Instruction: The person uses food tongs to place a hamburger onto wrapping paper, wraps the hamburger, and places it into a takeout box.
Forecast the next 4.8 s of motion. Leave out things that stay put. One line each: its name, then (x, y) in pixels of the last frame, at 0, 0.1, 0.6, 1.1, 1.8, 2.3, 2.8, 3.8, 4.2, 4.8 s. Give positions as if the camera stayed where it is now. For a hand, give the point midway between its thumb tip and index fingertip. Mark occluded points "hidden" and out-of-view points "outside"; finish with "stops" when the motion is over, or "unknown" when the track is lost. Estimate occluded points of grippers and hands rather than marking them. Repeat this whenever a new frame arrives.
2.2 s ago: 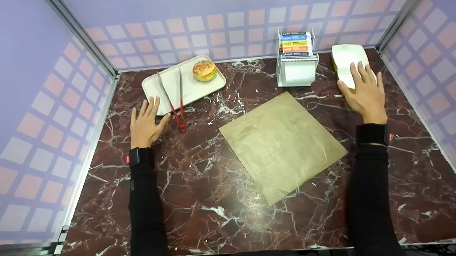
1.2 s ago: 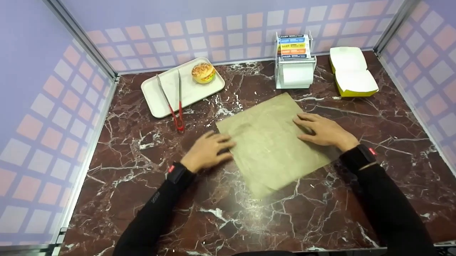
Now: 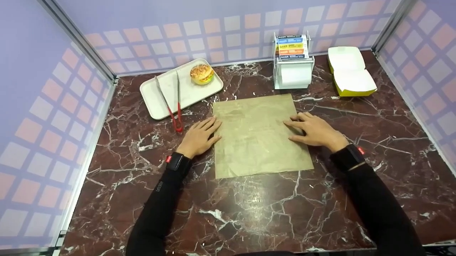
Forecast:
red-handled metal tongs: (173, 105) (173, 105) (173, 105) (173, 105) (173, 103) (175, 98) (245, 96) (304, 89) (310, 97) (229, 83)
left hand: (219, 126) (219, 126) (216, 121) (205, 114) (173, 110) (177, 103) (241, 112) (225, 137) (223, 144) (224, 145)
right hand: (284, 127) (284, 127) (287, 122) (288, 122) (288, 121) (288, 118) (269, 90) (302, 88) (308, 98) (225, 77)

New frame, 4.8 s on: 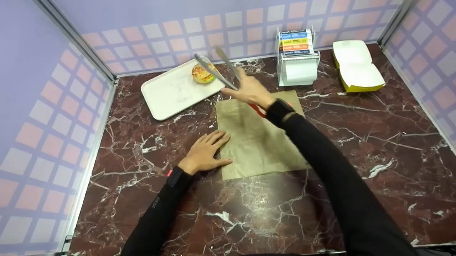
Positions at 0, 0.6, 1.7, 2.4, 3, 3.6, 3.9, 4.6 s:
red-handled metal tongs: (234, 82) (219, 86) (217, 87) (222, 86) (250, 86) (297, 119) (306, 135) (305, 138)
sesame bun hamburger: (203, 73) (203, 73) (197, 76) (200, 73) (218, 67) (256, 97) (264, 116) (265, 122)
right hand: (228, 76) (214, 80) (214, 84) (219, 84) (243, 83) (289, 115) (298, 130) (298, 136)

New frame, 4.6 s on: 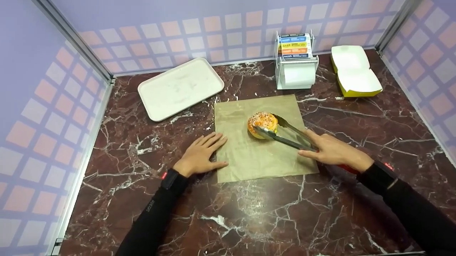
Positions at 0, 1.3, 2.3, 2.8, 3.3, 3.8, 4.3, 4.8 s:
red-handled metal tongs: (302, 142) (307, 135) (346, 68) (333, 68) (269, 108) (226, 85) (165, 98) (167, 109)
right hand: (295, 140) (303, 130) (331, 70) (311, 71) (254, 117) (279, 84) (286, 95) (287, 109)

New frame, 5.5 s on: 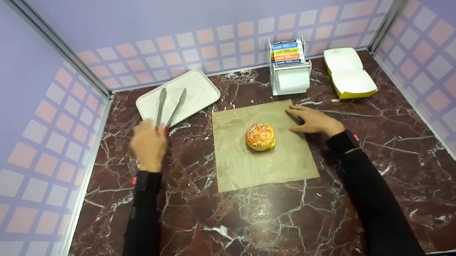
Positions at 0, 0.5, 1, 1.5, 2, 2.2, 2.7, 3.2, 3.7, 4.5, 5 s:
brown wrapping paper: (261, 151) (261, 151) (261, 152) (270, 152) (273, 150) (272, 150) (272, 149) (272, 145) (264, 144) (257, 143) (255, 143)
left hand: (159, 122) (212, 121) (222, 117) (255, 128) (268, 147) (267, 147) (267, 148) (267, 148) (263, 148) (253, 143) (244, 125)

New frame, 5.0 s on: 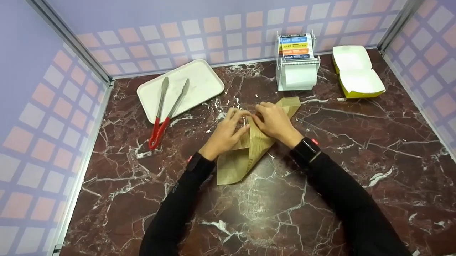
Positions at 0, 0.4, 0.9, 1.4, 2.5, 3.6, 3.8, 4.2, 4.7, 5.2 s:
brown wrapping paper: (259, 139) (259, 140) (263, 142) (266, 137) (268, 130) (269, 129) (269, 128) (262, 139) (258, 141) (254, 144)
left hand: (248, 120) (251, 125) (260, 132) (262, 132) (264, 133) (264, 133) (263, 133) (259, 133) (252, 125) (252, 129)
right hand: (252, 113) (251, 113) (250, 114) (249, 107) (272, 110) (274, 101) (270, 102) (259, 123) (256, 129) (253, 135)

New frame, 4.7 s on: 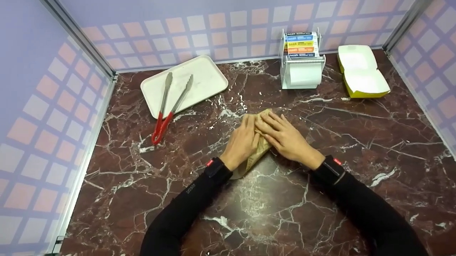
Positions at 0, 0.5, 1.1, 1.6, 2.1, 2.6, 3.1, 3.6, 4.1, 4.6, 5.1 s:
brown wrapping paper: (261, 138) (257, 142) (255, 143) (252, 143) (251, 143) (252, 137) (256, 138) (262, 134) (267, 130) (269, 129) (270, 128)
left hand: (255, 123) (255, 126) (247, 132) (238, 126) (233, 138) (239, 137) (247, 133) (251, 131) (258, 117) (262, 104) (264, 105)
right hand: (259, 126) (257, 133) (261, 136) (256, 139) (251, 147) (252, 140) (255, 139) (259, 137) (265, 122) (272, 116) (276, 115)

